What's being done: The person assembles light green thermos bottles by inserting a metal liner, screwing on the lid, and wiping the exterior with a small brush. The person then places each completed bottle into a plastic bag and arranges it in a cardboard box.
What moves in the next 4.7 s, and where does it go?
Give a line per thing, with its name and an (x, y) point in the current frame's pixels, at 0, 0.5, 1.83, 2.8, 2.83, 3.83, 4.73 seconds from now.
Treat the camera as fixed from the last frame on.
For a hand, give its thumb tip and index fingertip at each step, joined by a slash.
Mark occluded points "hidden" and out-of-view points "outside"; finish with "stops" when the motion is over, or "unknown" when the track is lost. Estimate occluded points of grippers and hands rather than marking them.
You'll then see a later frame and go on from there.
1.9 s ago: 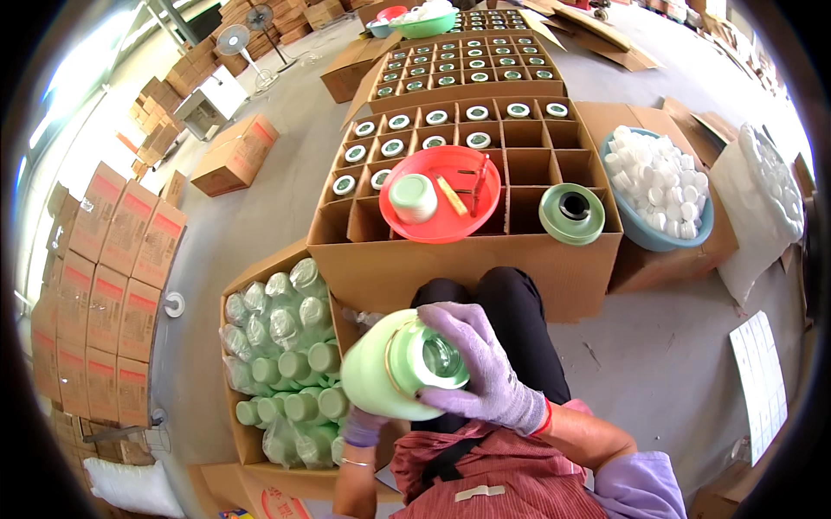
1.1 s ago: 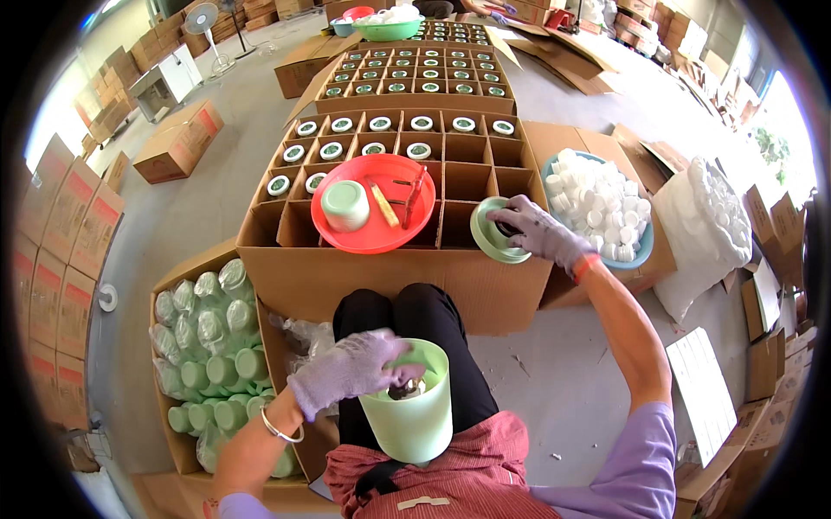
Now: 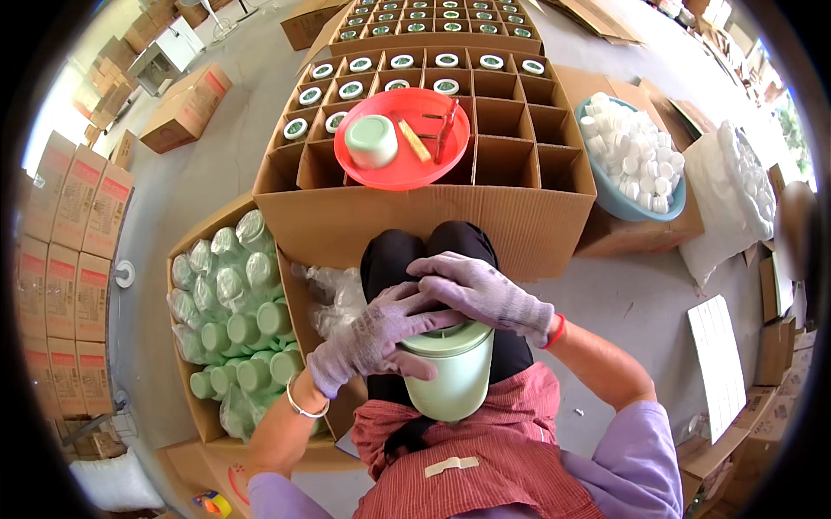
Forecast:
light green thermos body: (447, 371) (485, 376) (462, 339) (367, 302) (367, 300) (362, 298) (358, 288)
green thermos base with black center: (444, 326) (534, 353) (554, 334) (404, 271) (399, 270) (380, 269) (379, 267)
red-handled two-prong wrench: (443, 128) (443, 128) (443, 128) (443, 128) (444, 124) (422, 284) (430, 281)
left hand: (436, 383)/(457, 316) (445, 351)/(446, 324) (409, 296)/(422, 275) (305, 292)/(320, 281) (309, 298)/(318, 284) (332, 260)/(347, 269) (307, 282)/(308, 271)
right hand: (431, 292)/(414, 275) (545, 358)/(555, 329) (523, 284)/(502, 230) (429, 174)/(419, 159) (437, 158)/(429, 147) (417, 279)/(421, 270) (419, 276)/(413, 268)

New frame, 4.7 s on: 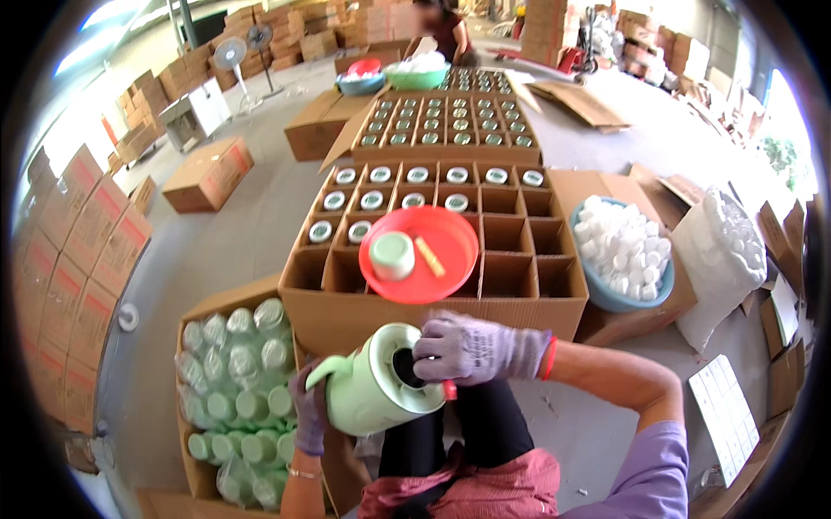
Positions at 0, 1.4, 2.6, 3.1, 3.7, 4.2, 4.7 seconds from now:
light green thermos body: (379, 383) (365, 354) (326, 327) (437, 428) (457, 456) stops
light green cup lid: (392, 256) (392, 256) (381, 320) (439, 353) (452, 395) (453, 394) (442, 397)
red-handled two-prong wrench: (445, 380) (465, 250) stops
left hand: (329, 372)/(329, 362) (354, 395)/(365, 373) (339, 372)/(350, 351) (413, 411)/(409, 386) (261, 434)/(255, 429) (257, 410)/(247, 403) (256, 338)/(262, 343)
right hand: (435, 375)/(430, 369) (574, 259)/(576, 236) (392, 353)/(382, 300) (438, 340)/(419, 334) (460, 360)/(446, 347) (459, 348)/(441, 340) (449, 344)/(440, 328)

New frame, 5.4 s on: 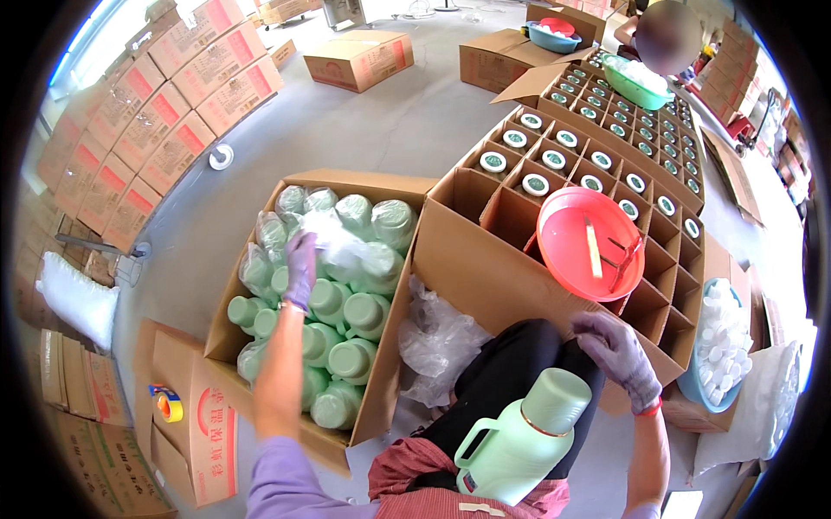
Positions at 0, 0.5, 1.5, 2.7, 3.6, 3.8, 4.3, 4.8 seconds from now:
light green thermos body: (514, 453) (514, 453) (514, 453) (514, 453) (514, 453) (514, 453) (452, 451) (206, 348)
light green cup lid: (556, 400) (556, 400) (556, 400) (556, 400) (556, 400) (556, 400) (413, 403) (177, 360)
clear plastic bag: (340, 244) (451, 217) (505, 280) (603, 291) (572, 398) (526, 441) (445, 442) (196, 351)
left hand: (314, 239)/(319, 237) (416, 206)/(415, 167) (475, 308)/(469, 266) (534, 308)/(540, 284) (469, 434)/(480, 410) (421, 479)/(433, 466) (404, 457)/(415, 440) (227, 352)/(222, 350)
right hand: (576, 343)/(570, 323) (449, 238)/(458, 211) (516, 263)/(522, 268) (655, 254)/(636, 218) (543, 474)/(548, 468) (514, 510)/(515, 506) (514, 498)/(515, 490) (460, 405)/(445, 386)

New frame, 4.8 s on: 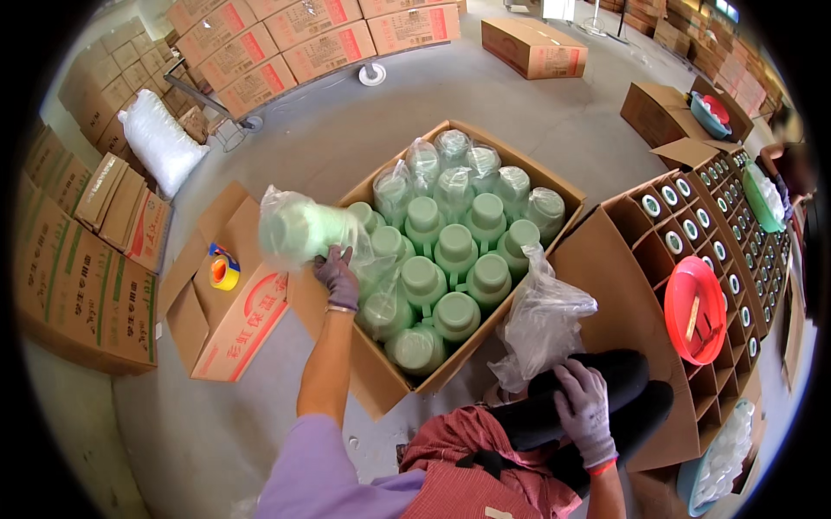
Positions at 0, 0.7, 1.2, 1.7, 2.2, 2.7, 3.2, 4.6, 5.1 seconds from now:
light green thermos body: (319, 234) (334, 231) (339, 238) (331, 253) stops
light green thermos body: (417, 352) (417, 352) (417, 352) (417, 352) (417, 353) (554, 354) (614, 461) (713, 403) (680, 388)
light green cup lid: (283, 230) (330, 198) (323, 213) (327, 245) (327, 245) hidden hidden hidden hidden
light green cup lid: (412, 350) (412, 350) (412, 350) (412, 350) (409, 354) (567, 280) (704, 408) (697, 285) (697, 285)
small knife with yellow handle: (692, 319) (692, 319) (692, 319) (692, 319) (692, 319) (692, 319) (692, 319) (702, 384) (669, 460)
clear plastic bag: (309, 231) (333, 222) (335, 234) (328, 251) stops
left hand: (335, 247)/(329, 243) (363, 246)/(356, 245) (334, 220)/(321, 194) (389, 262)/(381, 257) (425, 332)/(420, 326) (476, 282)/(499, 262) (618, 395)/(626, 387) (626, 417)/(680, 360) (623, 430)/(672, 399)
right hand: (557, 397)/(558, 374) (560, 402)/(561, 384) (560, 399)/(561, 383) (558, 398)/(559, 381) (558, 393)/(561, 379) (581, 406)/(651, 327) (674, 423)/(701, 392) (698, 401)/(702, 379) (655, 440)/(663, 435)

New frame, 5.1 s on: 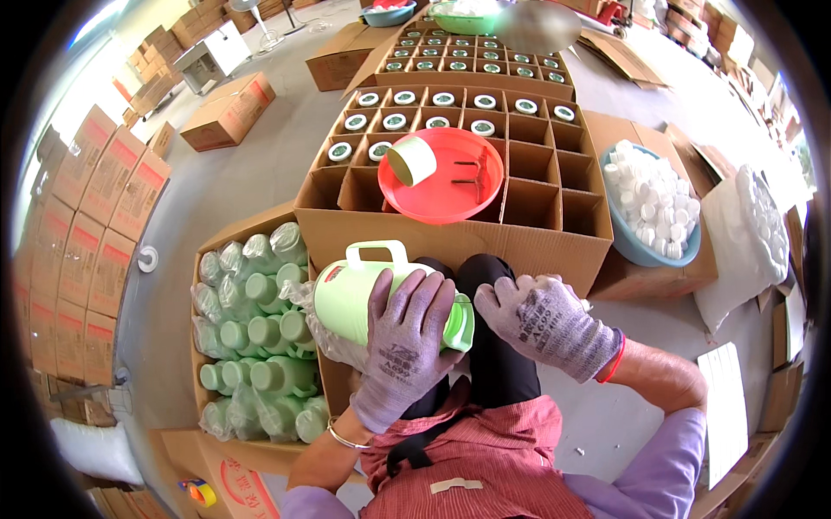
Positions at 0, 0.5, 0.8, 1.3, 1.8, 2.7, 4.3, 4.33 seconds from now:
light green thermos body: (383, 301) (393, 308) (390, 305) (391, 296) (380, 290) (448, 361) (456, 363) (456, 363)
green thermos base with black center: hidden hidden hidden hidden hidden (450, 317) (515, 266) (520, 272)
small knife with yellow handle: (552, 302) (493, 371) (478, 416) (433, 437) (436, 382) (436, 179) stops
left hand: (456, 341)/(449, 283) (458, 351)/(440, 326) (437, 349)/(401, 329) (412, 340)/(375, 318) (431, 332)/(383, 307) (391, 327)/(414, 301) (497, 307)/(529, 286) (492, 307)/(526, 294)
right hand: (502, 314)/(503, 302) (476, 372)/(484, 377) (440, 392)/(433, 414) (411, 366)/(395, 373) (413, 371)/(425, 377) (438, 354)/(443, 330) (510, 268)/(504, 235) (519, 268)/(509, 239)

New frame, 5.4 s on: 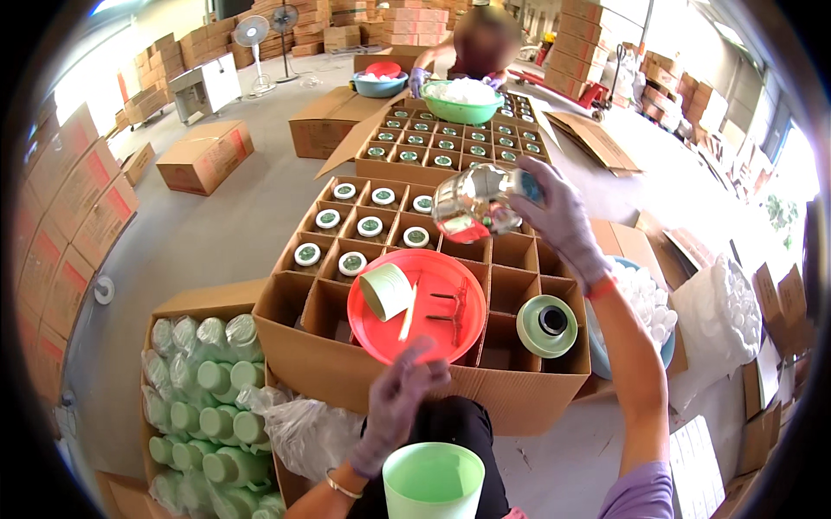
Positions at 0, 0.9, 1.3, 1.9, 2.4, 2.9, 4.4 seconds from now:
light green thermos body: (434, 487) (434, 487) outside (343, 495) (391, 488) (425, 513) outside
green thermos base with black center: (547, 326) (547, 326) (547, 326) (547, 326) (547, 326) (529, 322) (478, 506)
shiny silver thermos liner: (480, 202) (396, 436) (387, 458) (374, 487) (397, 494) (423, 501) hidden
left hand: (425, 374)/(427, 343) (358, 413)/(374, 376) outside/(315, 492) (341, 507)/(335, 483) (374, 491)/(366, 441) (441, 440)/(439, 414) (387, 489)/(396, 454)
right hand: (509, 200)/(518, 161) (507, 488)/(499, 450) outside/(434, 505) outside/(372, 456) outside/(449, 495) (541, 341)/(536, 309) outside/(459, 464)

